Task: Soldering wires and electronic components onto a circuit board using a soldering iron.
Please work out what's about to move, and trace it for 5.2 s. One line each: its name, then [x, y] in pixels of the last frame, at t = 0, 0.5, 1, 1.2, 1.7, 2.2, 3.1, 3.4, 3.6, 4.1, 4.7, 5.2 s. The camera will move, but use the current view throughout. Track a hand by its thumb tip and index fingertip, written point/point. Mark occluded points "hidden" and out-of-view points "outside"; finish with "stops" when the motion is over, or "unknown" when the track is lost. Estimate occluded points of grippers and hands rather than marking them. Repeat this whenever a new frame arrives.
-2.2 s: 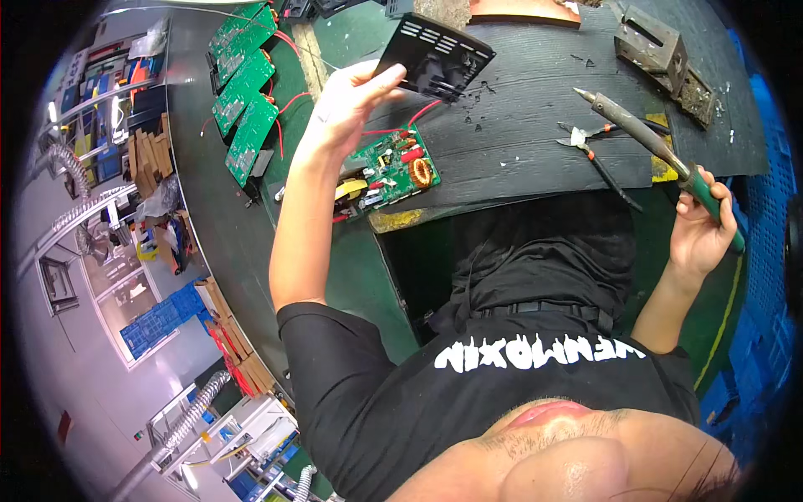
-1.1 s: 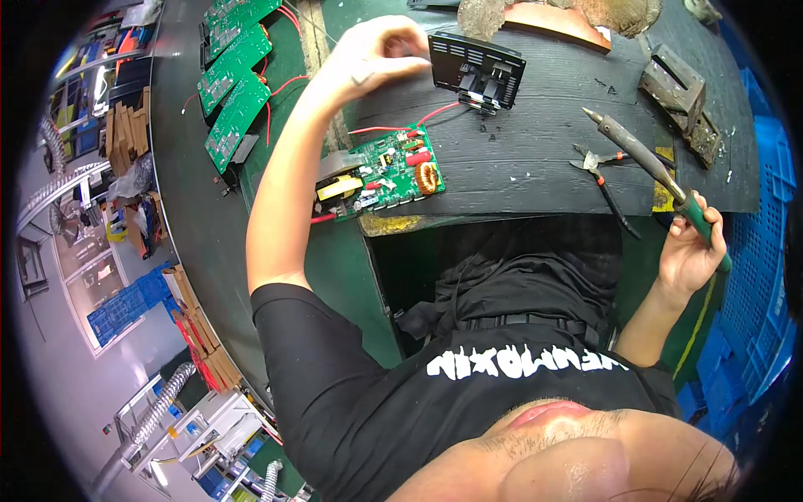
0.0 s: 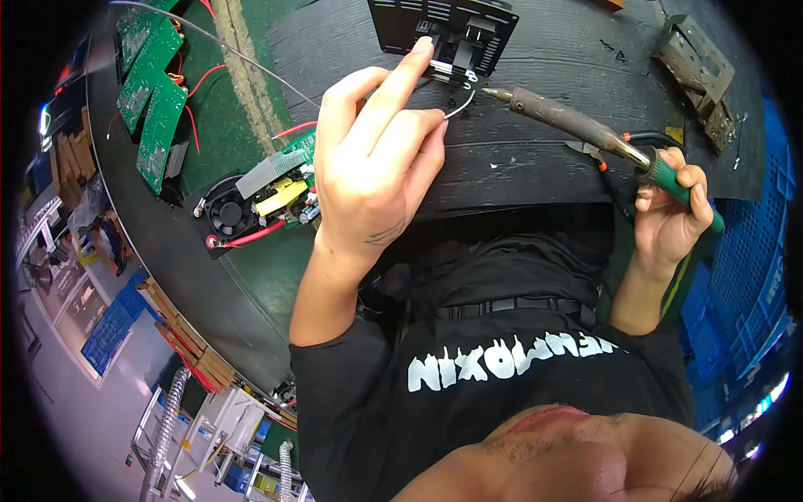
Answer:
green-handled soldering iron: [612, 143] [603, 137] [605, 138] [606, 138] [609, 134] [627, 128] [617, 125] [618, 125] [619, 124] [627, 119] [640, 126] [635, 134]
silver solder wire: [270, 73] [279, 83] [280, 82] [281, 82] [279, 82] [278, 82] [285, 81] [284, 78] [270, 92] [139, 199] [225, 116] [225, 116]
right hand: [700, 189]/[682, 178] [697, 181]/[678, 171] [696, 179]/[677, 172] [696, 179]/[677, 172] [701, 181]/[681, 170] [712, 185]/[696, 170] [707, 175]/[689, 165] [707, 176]/[689, 166] [708, 176]/[690, 166] [710, 172]/[694, 158] [717, 184]/[703, 171] [713, 186]/[700, 175]

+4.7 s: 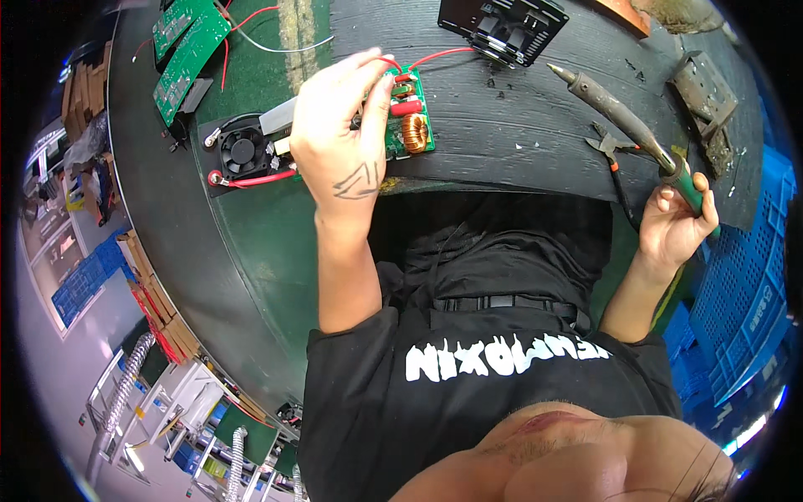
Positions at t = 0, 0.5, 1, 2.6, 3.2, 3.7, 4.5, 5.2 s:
green-handled soldering iron: [645, 138] [641, 143] [640, 143] [649, 143] [736, 148] [744, 90] hidden [722, 96]
black vented socket panel: [502, 23] [502, 23] [502, 23] [506, 43] [511, 49] [507, 25] [505, 26] [508, 50]
green circuit board with fan and red wires: [299, 138] [309, 134] [322, 149] [348, 143] stops
left hand: [391, 83]/[385, 63] [408, 69]/[407, 57] [449, 96]/[455, 85] [523, 59]/[515, 55] [503, 83]/[509, 71] [503, 86]/[500, 78] [495, 87]/[499, 77] [496, 80]/[497, 70]
right hand: [710, 196]/[699, 182] [707, 197]/[696, 185] [707, 196]/[693, 183] [724, 214]/[705, 173] unknown

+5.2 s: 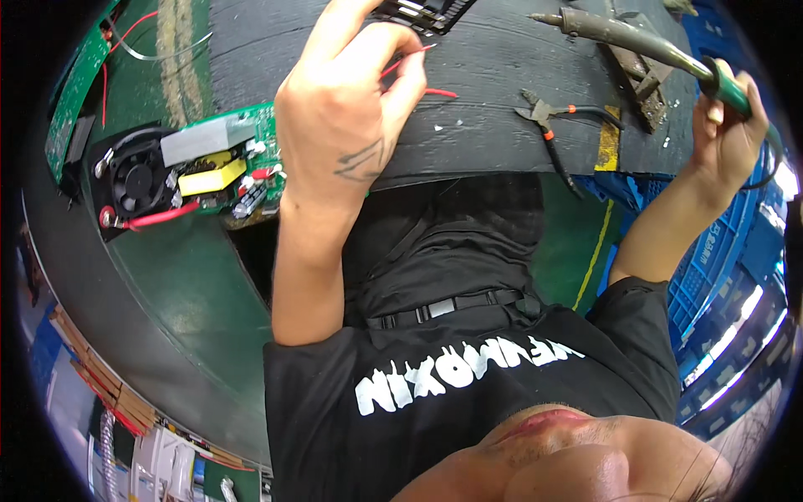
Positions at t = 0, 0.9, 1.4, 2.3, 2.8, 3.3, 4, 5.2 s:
green-handled soldering iron: [665, 53] [595, 84] [577, 82] [575, 95] [566, 107] [569, 106] [562, 103] [570, 106]
black vented socket panel: [427, 10] [427, 16] [428, 20] [442, 16] [446, 23] [435, 22] [443, 24] [443, 23]
right hand: [750, 90]/[736, 93] [705, 133]/[676, 120] [683, 126]/[666, 117] [674, 145]/[658, 153] [668, 160]/[651, 152] [672, 162]/[653, 160] [658, 155]/[643, 165] [664, 161]/[648, 154]

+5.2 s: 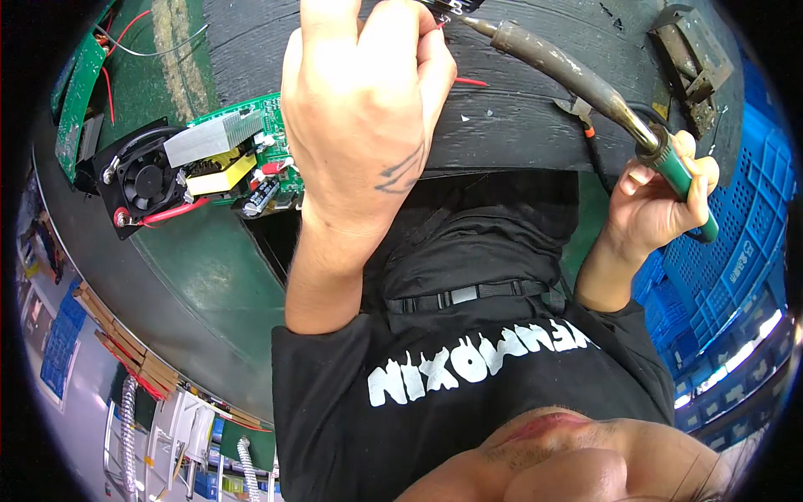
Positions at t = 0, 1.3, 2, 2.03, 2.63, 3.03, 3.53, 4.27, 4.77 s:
green-handled soldering iron: [609, 102] [623, 108] [630, 116] [626, 115] [616, 107] [615, 100] [606, 101] stops
black vented socket panel: [455, 4] [438, 3] [437, 2] [432, 4] [435, 6] [439, 2] [434, 3] stops
left hand: [422, 34]/[428, 12] [389, 72]/[404, 34] [430, 76]/[428, 57] [426, 75]/[424, 58] [418, 66]/[413, 49] [420, 70]/[415, 54] [415, 73]/[410, 56] stops

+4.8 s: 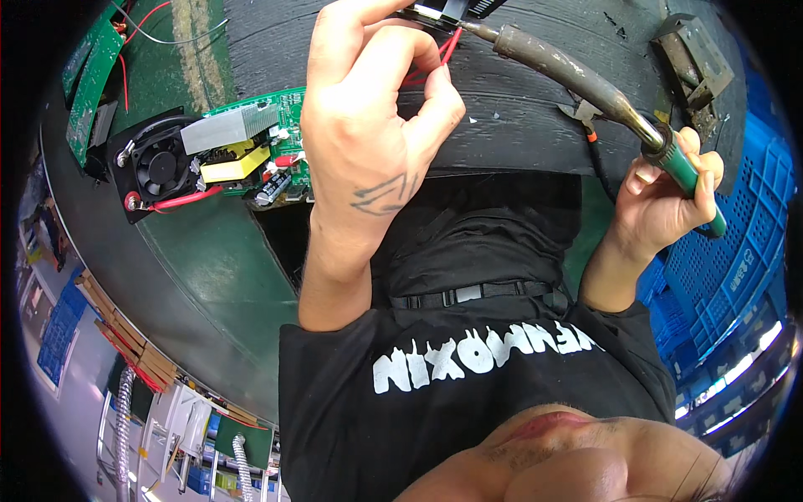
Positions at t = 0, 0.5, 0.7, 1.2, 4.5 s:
left hand: [436, 70]/[430, 53] [437, 71]/[433, 55] [437, 73]/[434, 57] [439, 68]/[437, 51] [467, 25]/[440, 7]

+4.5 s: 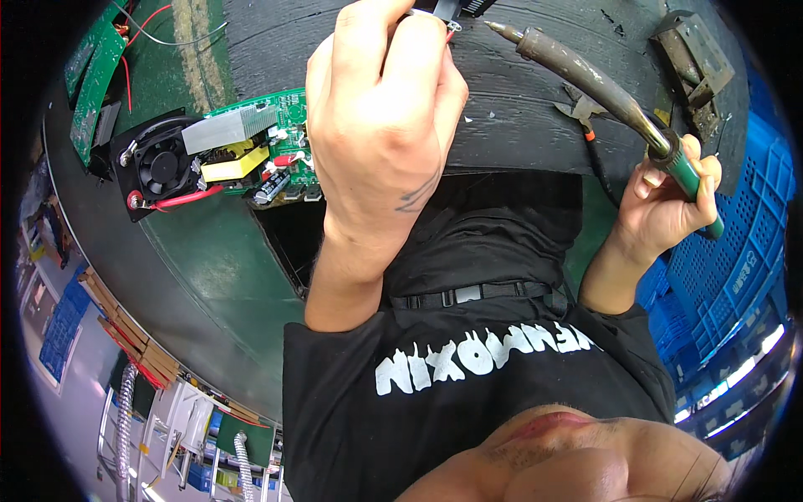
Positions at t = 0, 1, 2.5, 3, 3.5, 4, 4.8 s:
green-handled soldering iron: [625, 108] [649, 124] [630, 66] [631, 86] [632, 75] [631, 80] [644, 90]
black vented socket panel: [457, 8] [182, 221] stops
green circuit board with fan and red wires: [255, 149] [270, 171] [222, 291] stops
green circuit board with fan and red wires: [95, 97] [95, 97] [95, 97] outside [242, 45] [231, 68] [415, 27]
left hand: [472, 23]/[443, 5] [305, 186]/[244, 77] [118, 203]/[104, 194] outside [245, 81]/[238, 63] [221, 53]/[206, 43] outside
right hand: [714, 187]/[693, 180] [715, 204]/[703, 200] [682, 109]/[671, 113] [679, 128]/[670, 126] [679, 113]/[670, 113] [682, 120]/[673, 120] [693, 135]/[683, 133]

